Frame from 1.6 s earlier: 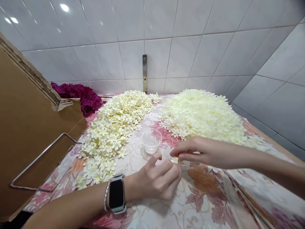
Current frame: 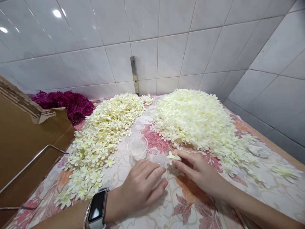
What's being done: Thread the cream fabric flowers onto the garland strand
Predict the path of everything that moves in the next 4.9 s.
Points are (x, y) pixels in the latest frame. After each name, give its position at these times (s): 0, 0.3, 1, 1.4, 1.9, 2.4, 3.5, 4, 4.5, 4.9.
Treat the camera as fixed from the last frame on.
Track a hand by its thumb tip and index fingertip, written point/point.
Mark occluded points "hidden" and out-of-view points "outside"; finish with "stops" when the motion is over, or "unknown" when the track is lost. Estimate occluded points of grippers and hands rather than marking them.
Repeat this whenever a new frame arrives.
cream fabric flower: (173, 157) (169, 168) (165, 175) (168, 164) (172, 159) (165, 169) (166, 169) (161, 170) (162, 170) (165, 174)
left hand: (164, 180)/(168, 173) (168, 168)/(167, 169) (169, 172)/(163, 173) (165, 176)/(163, 169) (164, 173)/(163, 170) (167, 172)/(166, 172) (169, 177)/(166, 175) (164, 170)/(159, 173) (163, 169)/(159, 173) (167, 172)/(163, 175)
right hand: (172, 160)/(173, 168) (169, 169)/(178, 183) (165, 181)/(160, 176) (168, 168)/(166, 174) (172, 161)/(165, 160) (172, 172)/(163, 174) (169, 171)/(176, 186) (179, 160)/(165, 155) (184, 147)/(177, 131) (167, 171)/(170, 170)

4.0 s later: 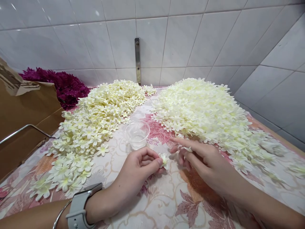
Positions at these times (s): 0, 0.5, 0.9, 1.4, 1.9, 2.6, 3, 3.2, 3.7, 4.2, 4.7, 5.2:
cream fabric flower: (164, 160) (165, 160) (169, 165) (166, 162) (166, 161) (182, 198) (174, 180) (172, 178) (172, 177) (168, 166) (165, 161) (167, 166)
small cream fabric flower: hidden hidden hidden hidden (170, 145) (165, 154) (177, 147) (178, 144) (198, 140) hidden hidden hidden
left hand: (167, 159)/(161, 163) (166, 159)/(161, 163) (171, 162)/(166, 166) (166, 160)/(165, 161) (164, 157)/(164, 159) (172, 194)/(178, 199) (169, 175)/(172, 178) (169, 174)/(171, 176) (167, 173)/(170, 176) (169, 165)/(168, 166) (168, 161)/(163, 161) (170, 166)/(167, 164)
right hand: (185, 150)/(169, 144) (191, 136)/(184, 118) (172, 160)/(175, 160) (177, 154)/(184, 167) (177, 141)/(173, 152) (166, 157)/(165, 160) (176, 142)/(170, 141) (177, 145)/(176, 148) (179, 141)/(195, 156) (169, 169)/(178, 176) (180, 150)/(182, 157) (172, 163)/(174, 176)

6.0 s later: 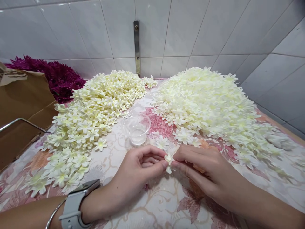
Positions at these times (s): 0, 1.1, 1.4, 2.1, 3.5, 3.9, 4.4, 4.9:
cream fabric flower: (169, 162) (169, 161) (169, 161) (170, 164) (174, 161) (172, 154) (172, 158) (169, 157)
right hand: (175, 160)/(178, 175) (178, 155)/(189, 166) (174, 161)/(182, 177) (172, 163)/(177, 177) (168, 167)/(182, 177) (173, 158)/(194, 175) (172, 161)/(195, 177) (177, 153)/(191, 165)

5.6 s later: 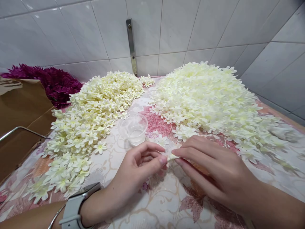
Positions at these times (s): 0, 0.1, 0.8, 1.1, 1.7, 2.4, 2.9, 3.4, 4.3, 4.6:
cream fabric flower: (171, 157) (172, 157) (172, 158) (167, 157) (172, 164) (174, 154) (167, 154) (164, 150) (175, 169) (176, 175)
left hand: (170, 159)/(166, 155) (172, 163)/(166, 156) (172, 160)/(172, 164) (169, 155)/(168, 162) (175, 164)/(175, 168) (172, 165)/(170, 160) (169, 159)/(167, 162) (167, 155)/(166, 158) (168, 174)/(169, 176) (167, 182)/(169, 185)
right hand: (182, 159)/(177, 166) (181, 156)/(185, 171) (175, 152)/(192, 173) (180, 147)/(198, 158) (172, 161)/(175, 174) (175, 156)/(197, 173) (180, 147)/(201, 160) (182, 142)/(190, 150) (183, 142)/(178, 142) (173, 144)/(173, 152)

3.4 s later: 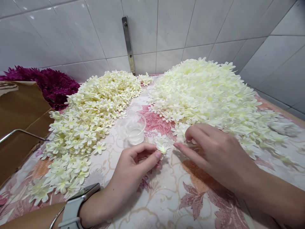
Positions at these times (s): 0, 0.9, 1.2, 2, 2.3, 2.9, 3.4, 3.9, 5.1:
cream fabric flower: (163, 148) (174, 167) (175, 174) (164, 160) (165, 160) (165, 158) (167, 158) (164, 157) (169, 156)
left hand: (165, 153)/(165, 157) (167, 173)/(168, 174) (166, 180)/(169, 183) (165, 168)/(156, 168) (165, 167)/(157, 169) (168, 167)/(159, 168) (169, 170)/(158, 169) (166, 167)/(156, 168) (168, 163)/(169, 164)
right hand: (180, 140)/(189, 148) (181, 140)/(177, 141) (172, 142)/(172, 150) (180, 146)/(177, 151) (178, 151)/(175, 156) (185, 162)/(181, 163) outside/(157, 227) unknown

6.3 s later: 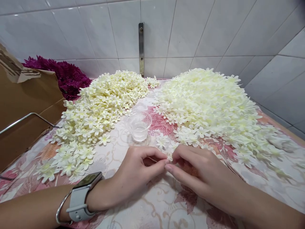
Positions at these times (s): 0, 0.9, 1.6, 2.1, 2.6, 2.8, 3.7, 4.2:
cream fabric flower: (170, 157) (168, 151) (171, 159) (172, 156) hidden hidden hidden hidden
left hand: (167, 162)/(172, 166) (166, 158)/(167, 166) (168, 160)/(169, 171) (171, 160)/(173, 163) (120, 126)/(119, 111) (119, 119)/(118, 105) (110, 109)/(112, 109) (105, 98)/(103, 97)
right hand: (170, 161)/(181, 171) (178, 147)/(194, 160) (175, 156)/(186, 170) (178, 154)/(183, 167) (188, 141)/(191, 152) (187, 143)/(190, 152) (192, 130)/(190, 132) (192, 131)/(189, 135)

